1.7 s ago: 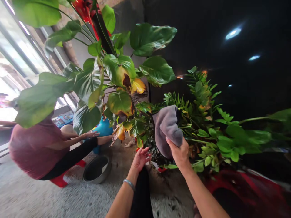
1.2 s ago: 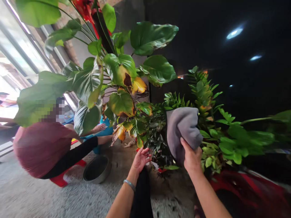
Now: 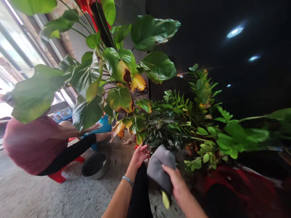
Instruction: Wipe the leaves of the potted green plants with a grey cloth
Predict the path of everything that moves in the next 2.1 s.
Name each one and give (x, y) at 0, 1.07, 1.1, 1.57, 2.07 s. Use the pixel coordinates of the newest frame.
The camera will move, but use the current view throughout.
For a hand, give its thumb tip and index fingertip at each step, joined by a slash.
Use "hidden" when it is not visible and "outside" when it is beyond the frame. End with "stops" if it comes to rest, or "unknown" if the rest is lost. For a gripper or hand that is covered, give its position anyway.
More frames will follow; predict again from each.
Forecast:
grey and yellow cloth: (161, 170) (164, 163) (165, 168) (163, 156) (172, 156)
right hand: (163, 161)/(162, 160) (163, 162)/(163, 158) (164, 164)/(163, 159) (165, 158)/(165, 155) (174, 154)/(172, 156)

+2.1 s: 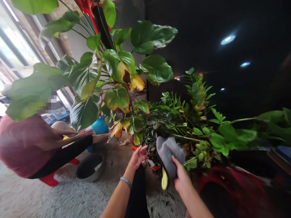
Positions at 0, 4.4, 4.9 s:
grey and yellow cloth: (169, 157) (196, 169) (208, 157)
left hand: (142, 144)/(147, 147) (174, 175)/(178, 166) (174, 178)/(178, 169)
right hand: (170, 155)/(169, 156) (195, 178)/(196, 176) (206, 161)/(207, 159)

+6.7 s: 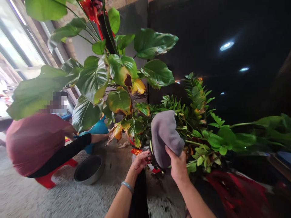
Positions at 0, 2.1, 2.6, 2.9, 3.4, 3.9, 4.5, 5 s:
grey and yellow cloth: (165, 137) (152, 140) (155, 141) (161, 163) (165, 163) (168, 165) (168, 166) (166, 169)
right hand: (165, 145)/(166, 143) (154, 144)/(154, 140) (157, 147)/(157, 142) (162, 160)/(162, 156) (167, 158)/(167, 156) (170, 160)/(171, 160) (171, 156)/(166, 159) (164, 164)/(165, 165)

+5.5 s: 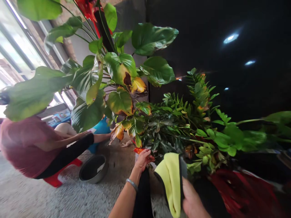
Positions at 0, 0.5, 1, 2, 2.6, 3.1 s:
grey and yellow cloth: (172, 179) (170, 164) (164, 170) (157, 147) (160, 161) (155, 167)
right hand: (173, 167)/(171, 170) (177, 161)/(176, 159) (169, 169)/(168, 165) (164, 150)/(162, 145) (165, 163)/(164, 156) (154, 169)/(154, 164)

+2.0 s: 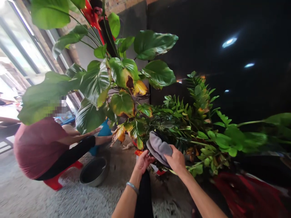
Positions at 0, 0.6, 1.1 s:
grey and yellow cloth: (159, 149) (162, 164) (157, 170)
right hand: (165, 152)/(164, 147) (167, 165)/(165, 159) (156, 171)/(156, 166)

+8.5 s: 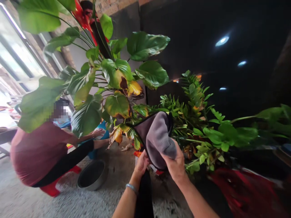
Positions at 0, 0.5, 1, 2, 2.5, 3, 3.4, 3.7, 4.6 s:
grey and yellow cloth: (156, 139) (161, 145) (160, 151) (187, 148) (171, 143) (147, 146) (161, 167) (161, 146) (182, 138)
right hand: (160, 152)/(164, 143) (162, 156)/(165, 144) (170, 159)/(170, 147) (191, 158)/(195, 151) (181, 152)/(183, 141) (161, 151)/(158, 138) (169, 167)/(164, 154) (167, 153)/(165, 143) (184, 146)/(187, 138)

